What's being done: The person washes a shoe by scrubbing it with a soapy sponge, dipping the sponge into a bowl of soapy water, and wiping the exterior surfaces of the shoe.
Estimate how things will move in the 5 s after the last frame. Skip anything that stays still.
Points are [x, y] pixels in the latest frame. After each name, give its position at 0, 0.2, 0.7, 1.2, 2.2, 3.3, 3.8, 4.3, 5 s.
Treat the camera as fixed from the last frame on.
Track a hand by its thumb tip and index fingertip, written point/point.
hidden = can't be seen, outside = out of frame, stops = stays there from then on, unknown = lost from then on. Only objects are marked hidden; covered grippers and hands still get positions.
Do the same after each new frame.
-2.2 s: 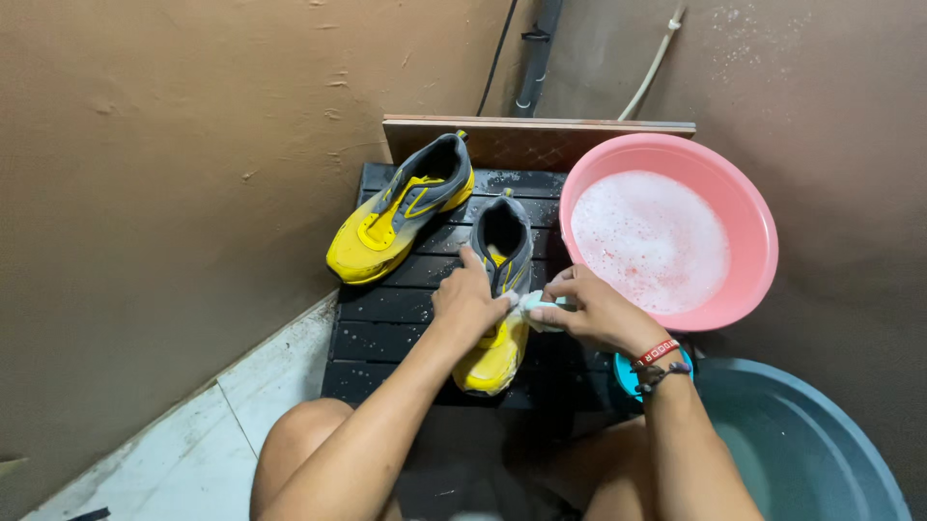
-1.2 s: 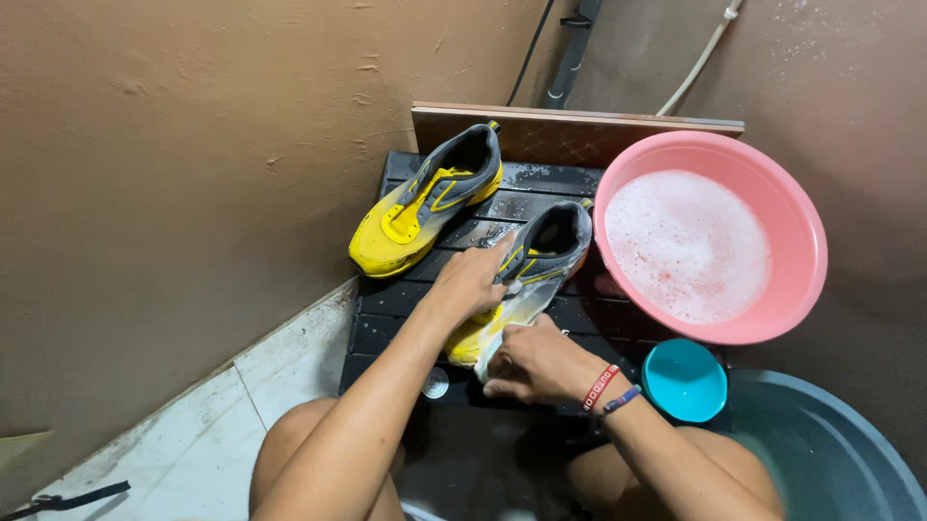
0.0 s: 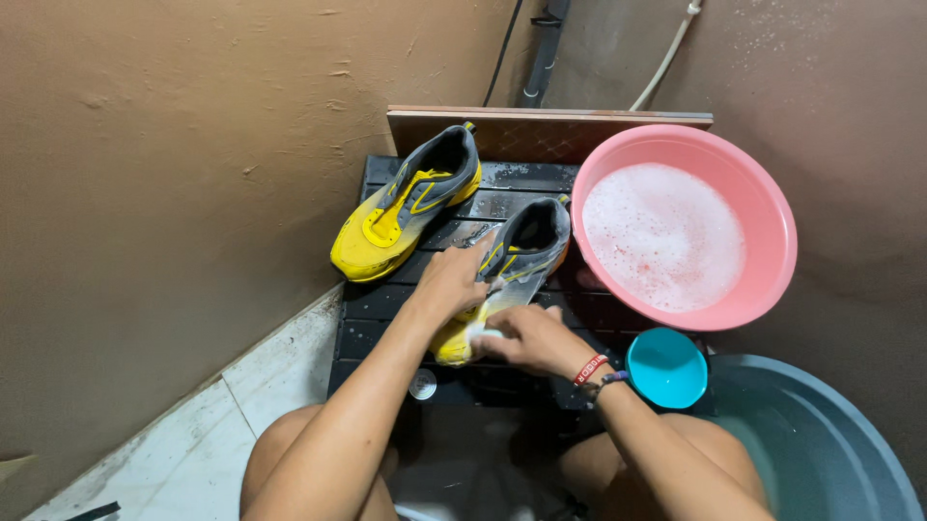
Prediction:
pale mint scrub brush: [485, 337] [531, 277] [487, 319] [477, 347] [476, 345] [497, 316] [483, 339] [526, 270] [526, 271]
left hand: [489, 284]/[497, 233] [491, 279]/[496, 233] [491, 281]/[495, 232] [492, 283]/[495, 239] [490, 285]/[487, 241] [461, 381]/[497, 288] [458, 381]/[496, 289] [465, 382]/[494, 290] [466, 381]/[496, 289]
right hand: [482, 341]/[491, 346] [503, 291]/[515, 299] [477, 320]/[494, 331] [469, 357]/[483, 362] [478, 359]/[482, 353] [496, 356]/[501, 340] [481, 372]/[483, 358] [519, 306]/[523, 287] [518, 297]/[526, 293]

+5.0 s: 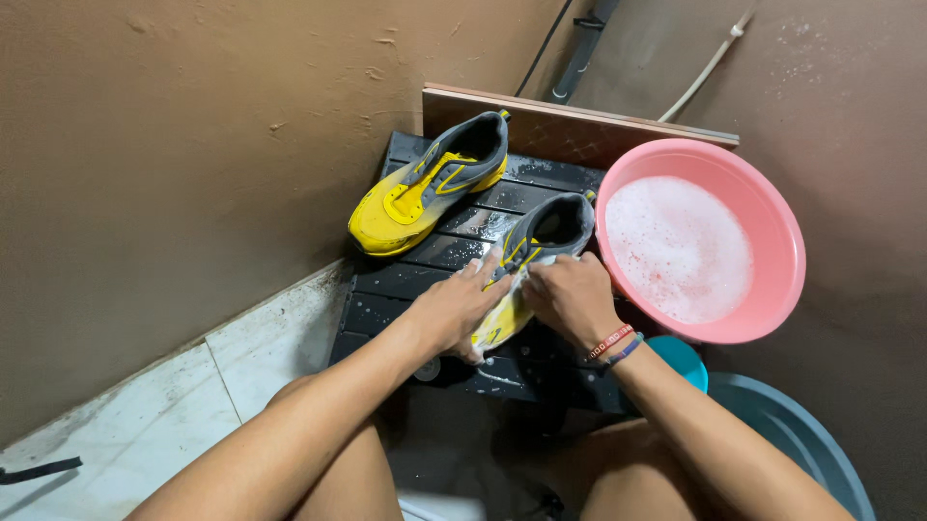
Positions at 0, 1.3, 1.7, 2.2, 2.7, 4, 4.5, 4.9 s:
pale mint scrub brush: [540, 266] [674, 221] [644, 246] [575, 250] [499, 320] [515, 303] [487, 333] [497, 336]
right hand: [528, 291]/[538, 288] [668, 206]/[665, 222] [631, 243]/[638, 249] [565, 262]/[567, 263] [495, 337]/[499, 330] [504, 308]/[521, 309] [474, 338]/[496, 337] [491, 333]/[514, 333]

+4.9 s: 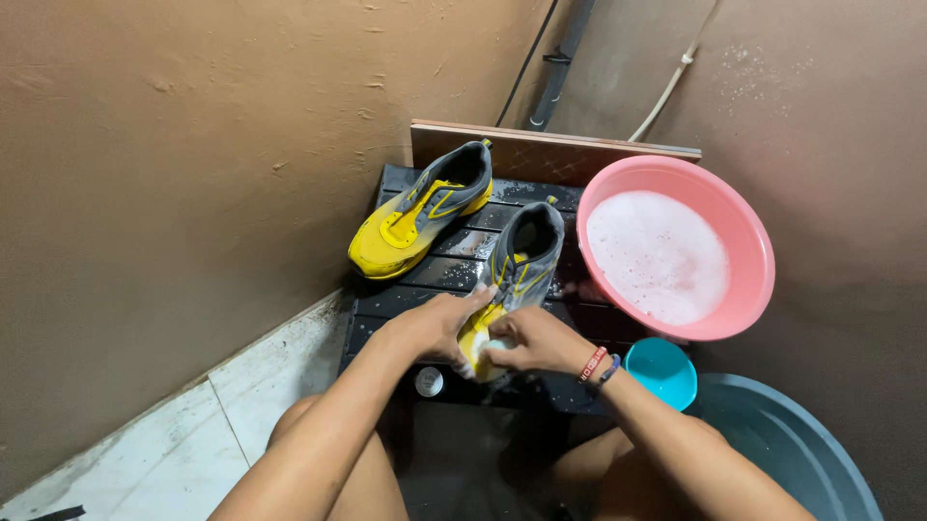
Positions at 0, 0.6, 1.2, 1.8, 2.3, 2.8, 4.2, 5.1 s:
pale mint scrub brush: [494, 349] [498, 315] [499, 309] [512, 333] [480, 324] [486, 337] [486, 329] [492, 326]
left hand: [470, 376]/[493, 287] [484, 377]/[487, 296] [483, 362]/[485, 294] [494, 305]/[518, 285] [495, 295]/[529, 268] [512, 275]/[528, 265] [499, 285]/[497, 253] [500, 281]/[496, 220]
right hand: [488, 345]/[509, 345] [495, 337]/[508, 323] [489, 319]/[503, 311] [508, 343]/[512, 333] [483, 352]/[474, 332] [474, 348]/[486, 341] [479, 352]/[476, 313] [490, 351]/[486, 314]

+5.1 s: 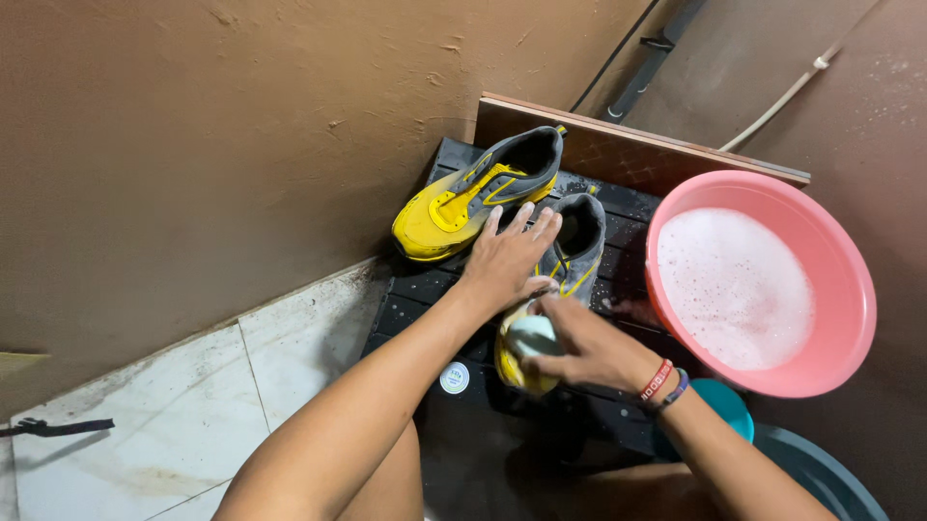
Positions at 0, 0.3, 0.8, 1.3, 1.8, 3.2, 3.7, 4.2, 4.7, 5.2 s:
pale mint scrub brush: [533, 334] [537, 319] [523, 345] [533, 314] [528, 315] [536, 316] [536, 310] [516, 345] [525, 342] [549, 292]
right hand: [527, 362]/[528, 319] [539, 357]/[553, 307] [510, 370]/[523, 329] [524, 338]/[539, 309] [520, 343]/[535, 307] [535, 344]/[538, 306] [538, 342]/[542, 296] [509, 369]/[520, 332] [523, 365]/[533, 339] [541, 318]/[556, 281]

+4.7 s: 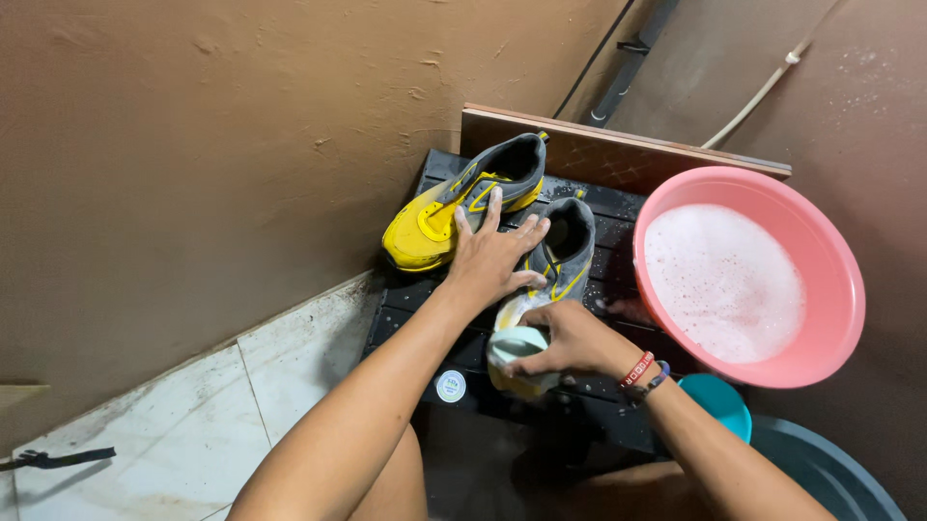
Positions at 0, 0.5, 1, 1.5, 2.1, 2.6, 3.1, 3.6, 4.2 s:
yellow and grey sneaker: [543, 295] [543, 296] [542, 296] [544, 295] [543, 293] [550, 278] [552, 276] [545, 292] [540, 277]
pale mint scrub brush: [517, 346] [539, 295] [530, 301] [528, 347] [590, 310] [595, 300] [601, 249] [551, 268] [550, 288]
left hand: [543, 281]/[548, 224] [539, 276]/[549, 223] [539, 276]/[549, 223] [543, 279]/[548, 224] [544, 362]/[481, 314] [540, 376]/[493, 292] [515, 356]/[527, 254] [485, 360]/[530, 291] [496, 372]/[508, 289]
right hand: [517, 369]/[525, 342] [532, 321]/[545, 284] [529, 331]/[540, 291] [527, 370]/[530, 339] [575, 309]/[586, 279] [579, 295]/[596, 273] [585, 251]/[609, 203] [540, 280]/[552, 251] [532, 294]/[559, 283]

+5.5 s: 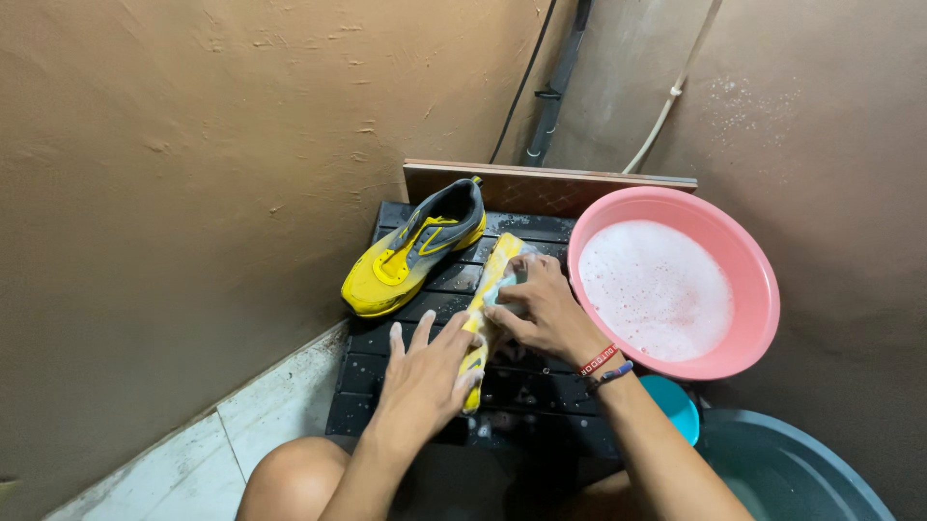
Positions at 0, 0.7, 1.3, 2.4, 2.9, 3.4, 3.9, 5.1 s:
yellow and grey sneaker: [494, 318] [507, 316] [508, 321] [510, 315] [510, 314] [511, 310] [504, 323] [502, 323]
pale mint scrub brush: [503, 292] [482, 318] [492, 329] [466, 345] [484, 322] [493, 310] [458, 336] [448, 338]
left hand: [473, 375]/[476, 344] [446, 360]/[465, 310] [442, 335]/[470, 305] [435, 329]/[463, 300] [441, 328]/[468, 297] [447, 325]/[472, 295] [452, 329]/[485, 300] [465, 328]/[492, 301]
right hand: [488, 311]/[508, 315] [464, 362]/[474, 352] [476, 351]/[487, 341] [466, 386]/[472, 368] [472, 356]/[480, 345] [477, 326]/[492, 321] [450, 360]/[465, 357] [443, 364]/[460, 362]

